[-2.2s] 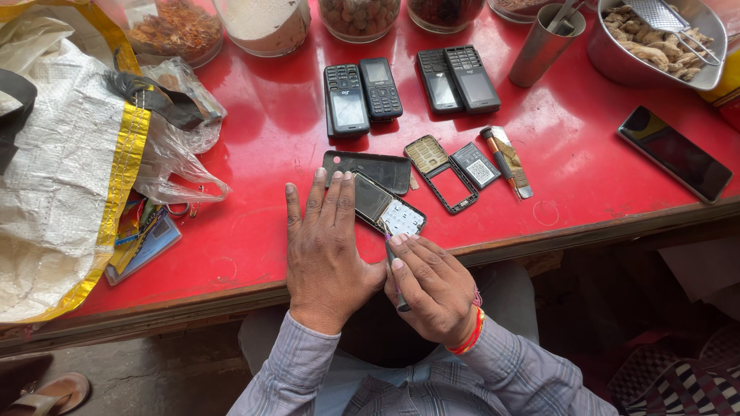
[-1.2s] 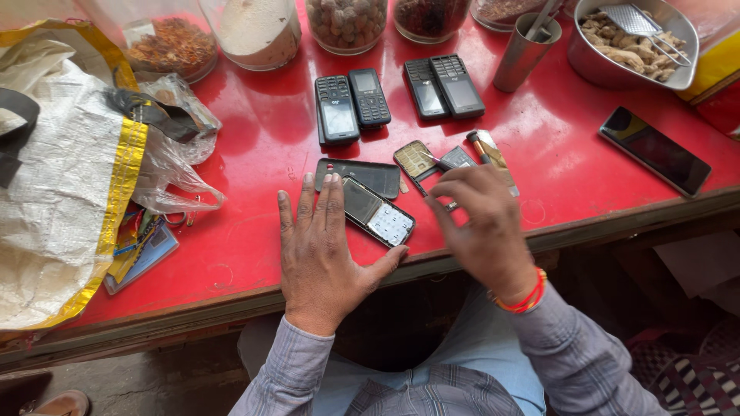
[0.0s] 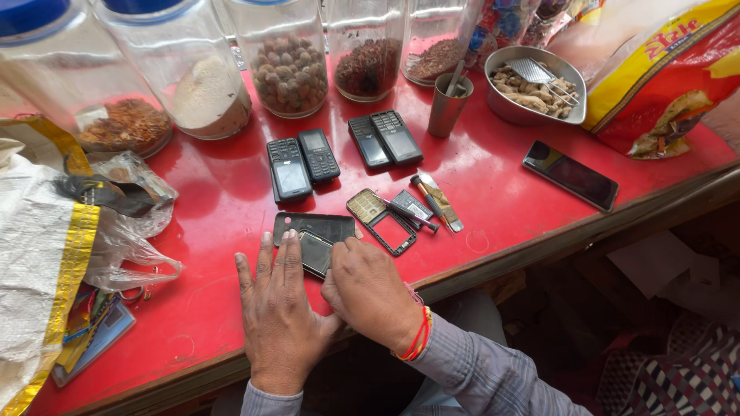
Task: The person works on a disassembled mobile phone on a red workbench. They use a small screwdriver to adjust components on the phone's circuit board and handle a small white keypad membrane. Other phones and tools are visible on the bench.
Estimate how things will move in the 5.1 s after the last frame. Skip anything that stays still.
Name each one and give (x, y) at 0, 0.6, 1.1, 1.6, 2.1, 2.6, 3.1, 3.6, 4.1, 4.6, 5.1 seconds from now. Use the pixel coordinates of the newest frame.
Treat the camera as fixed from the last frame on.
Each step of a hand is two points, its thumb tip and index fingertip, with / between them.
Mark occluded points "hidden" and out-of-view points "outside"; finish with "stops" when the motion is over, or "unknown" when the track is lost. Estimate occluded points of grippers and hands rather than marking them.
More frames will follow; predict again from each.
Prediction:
opened keypad phone body with blue circuit board: (328, 261) (328, 261) (328, 261) (328, 261) (328, 261) (328, 261) (328, 261) (339, 215) (350, 199) (340, 182) (327, 168)
white keypad membrane: (336, 250) (336, 250) (336, 250) (336, 250) (358, 206) (363, 223) (357, 235) (364, 234) (374, 227) (368, 223) (364, 220)
black phone back cover: (316, 228) (316, 228) (316, 228) (316, 228) (316, 228) (316, 228) (316, 228) (322, 178) (327, 163) (312, 148) (304, 138)
left hand: (350, 294)/(288, 234) (331, 351)/(256, 279) (356, 277)/(281, 214) (359, 194)/(306, 140) (351, 164)/(307, 126) (338, 177)/(297, 140) (324, 197)/(281, 158) (332, 206)/(287, 165) (345, 189)/(300, 149) (343, 188)/(293, 139) (341, 185)/(267, 137)
right hand: (327, 277)/(339, 270) (300, 325)/(317, 315) (335, 247)/(346, 241) (358, 173)/(365, 172) (358, 158)/(363, 155) (357, 170)/(337, 166) (344, 196)/(329, 185) (362, 200)/(346, 193) (379, 180)/(364, 175) (357, 167)/(346, 162) (354, 190)/(355, 175)

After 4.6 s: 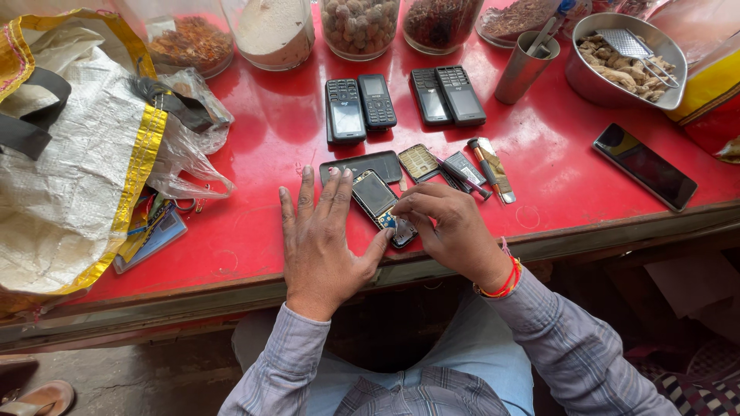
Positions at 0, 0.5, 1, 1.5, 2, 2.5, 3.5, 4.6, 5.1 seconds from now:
opened keypad phone body with blue circuit board: (383, 207) (372, 201) (375, 225) stops
white keypad membrane: (402, 229) (393, 218) (390, 228) (390, 249) (397, 246) (388, 232) (383, 221) (425, 213) (422, 216)
black phone back cover: (361, 170) (354, 165) (358, 188) stops
left hand: (386, 232)/(342, 170) (384, 227)/(315, 164) (381, 241)/(308, 175) (383, 256)/(315, 190) (383, 255)/(331, 190) (378, 243)/(342, 182) (381, 254)/(330, 175) (390, 261)/(334, 181) (392, 264)/(336, 188)
right hand: (406, 214)/(395, 208) (398, 241)/(402, 225) (389, 248)/(394, 242) (398, 252)/(406, 248) (407, 239)/(413, 235) (406, 232)/(399, 230) (388, 225)/(395, 224) (432, 211)/(450, 203) (428, 212)/(438, 213)

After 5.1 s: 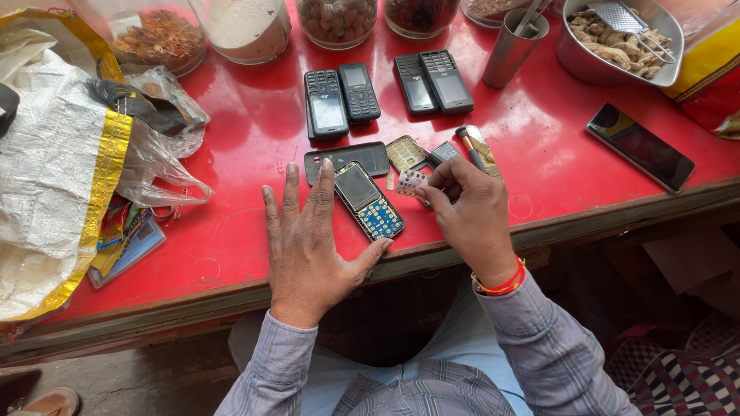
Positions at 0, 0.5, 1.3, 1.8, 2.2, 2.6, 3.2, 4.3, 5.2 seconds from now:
small purple and black screwdriver: (435, 163) (435, 163) (446, 180) (494, 242) (462, 234) (442, 240) (475, 250) (493, 253) (461, 266)
white keypad membrane: (413, 185) (411, 192) (425, 221) stops
left hand: (385, 244)/(321, 164) (387, 251)/(326, 171) (395, 259)/(329, 178) (395, 265)/(332, 183) (392, 270)/(335, 187) (394, 271)/(338, 190) (402, 277)/(349, 199) stops
right hand: (422, 187)/(432, 188) (434, 191)/(439, 179) (444, 175)/(441, 162) (487, 243)/(468, 202) (440, 236)/(433, 225) (423, 249)/(421, 230) (450, 240)/(451, 223) (478, 225)/(460, 216) (436, 256)/(429, 245)

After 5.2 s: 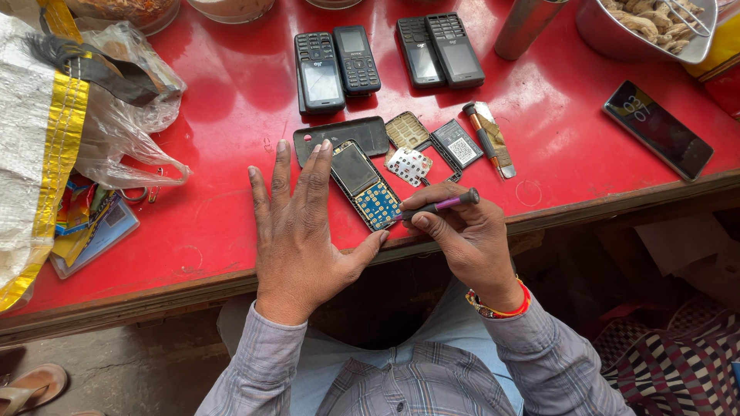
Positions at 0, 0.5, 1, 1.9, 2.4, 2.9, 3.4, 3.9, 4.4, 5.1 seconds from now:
small purple and black screwdriver: (439, 206) (454, 183) (396, 235) (404, 249) (410, 253) (417, 238) (450, 178) (465, 159) (460, 198) (425, 211)
left hand: (382, 236)/(320, 144) (383, 235)/(320, 144) (379, 235)/(322, 142) (380, 234)/(325, 141) (383, 234)/(326, 139) (383, 232)/(326, 138) (383, 230)/(324, 138) (384, 228)/(324, 134) (381, 220)/(329, 133) (392, 212)/(341, 135)
right hand: (418, 216)/(411, 203) (430, 197)/(422, 195) (407, 228)/(385, 217) (409, 244)/(389, 222) (411, 235)/(393, 217) (403, 223)/(393, 210) (415, 191)/(405, 189) (435, 178)/(418, 176) (444, 205)/(438, 191) (402, 227)/(425, 187)

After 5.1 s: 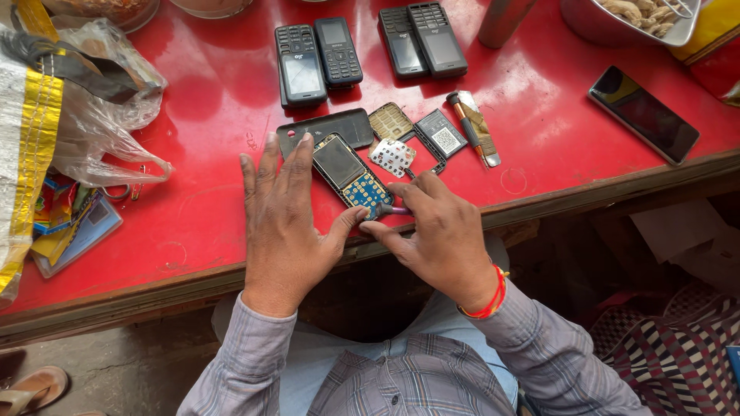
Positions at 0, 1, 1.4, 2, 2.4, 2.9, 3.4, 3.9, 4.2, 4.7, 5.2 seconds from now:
opened keypad phone body with blue circuit board: (351, 177) (335, 223) (268, 187) (260, 196) (268, 190) stops
small purple and black screwdriver: (393, 210) (439, 214) (423, 215) (357, 154) (415, 141) (399, 140) hidden hidden hidden (415, 151) (415, 151)
left hand: (362, 212)/(306, 137) (304, 242)/(315, 219) (282, 194)/(241, 179) (272, 212)/(205, 172) (272, 204)/(203, 167) (275, 200)/(207, 169) (278, 200)/(209, 169) (277, 198)/(208, 165) (278, 197)/(211, 164) (282, 196)/(216, 161) (294, 193)/(254, 162)
right hand: (370, 227)/(392, 187) (417, 204)/(423, 169) (413, 207)/(407, 193) (364, 170)/(350, 169) (426, 156)/(437, 138) (409, 152)/(413, 142) (340, 186)/(339, 179) (343, 188)/(346, 181) (368, 163)/(373, 153) (406, 140)/(408, 130) (412, 144)/(408, 129)

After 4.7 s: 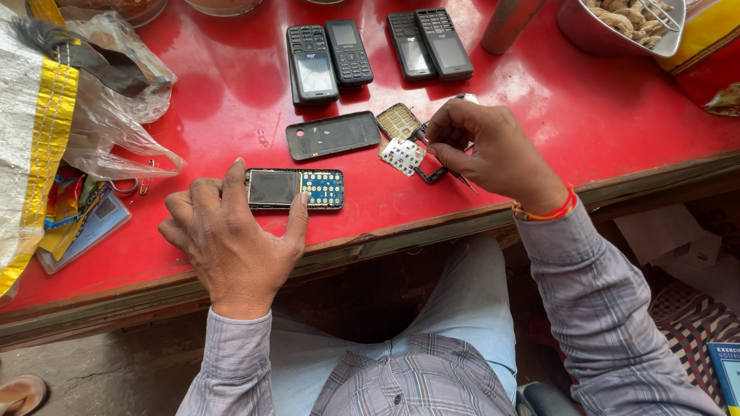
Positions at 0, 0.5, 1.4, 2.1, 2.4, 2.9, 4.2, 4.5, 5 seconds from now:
white keypad membrane: (402, 156) (402, 156) (404, 162) (401, 168) (398, 168) (384, 169) (377, 183) (378, 183) (384, 181)
left hand: (303, 201)/(238, 166) (319, 199)/(282, 168) (406, 174)/(408, 143) (402, 183)/(406, 151) (404, 176)/(400, 154) (401, 176)/(393, 168) (395, 183)/(394, 173) (393, 183)/(393, 173) (388, 186)/(396, 173)
right hand: (428, 148)/(430, 138) (434, 151)/(429, 137) (460, 147)/(450, 138) (458, 151)/(452, 142) (461, 151)/(455, 142) (452, 164)/(444, 154) (428, 175)/(421, 150) (427, 175)/(424, 145) (425, 174)/(422, 144)

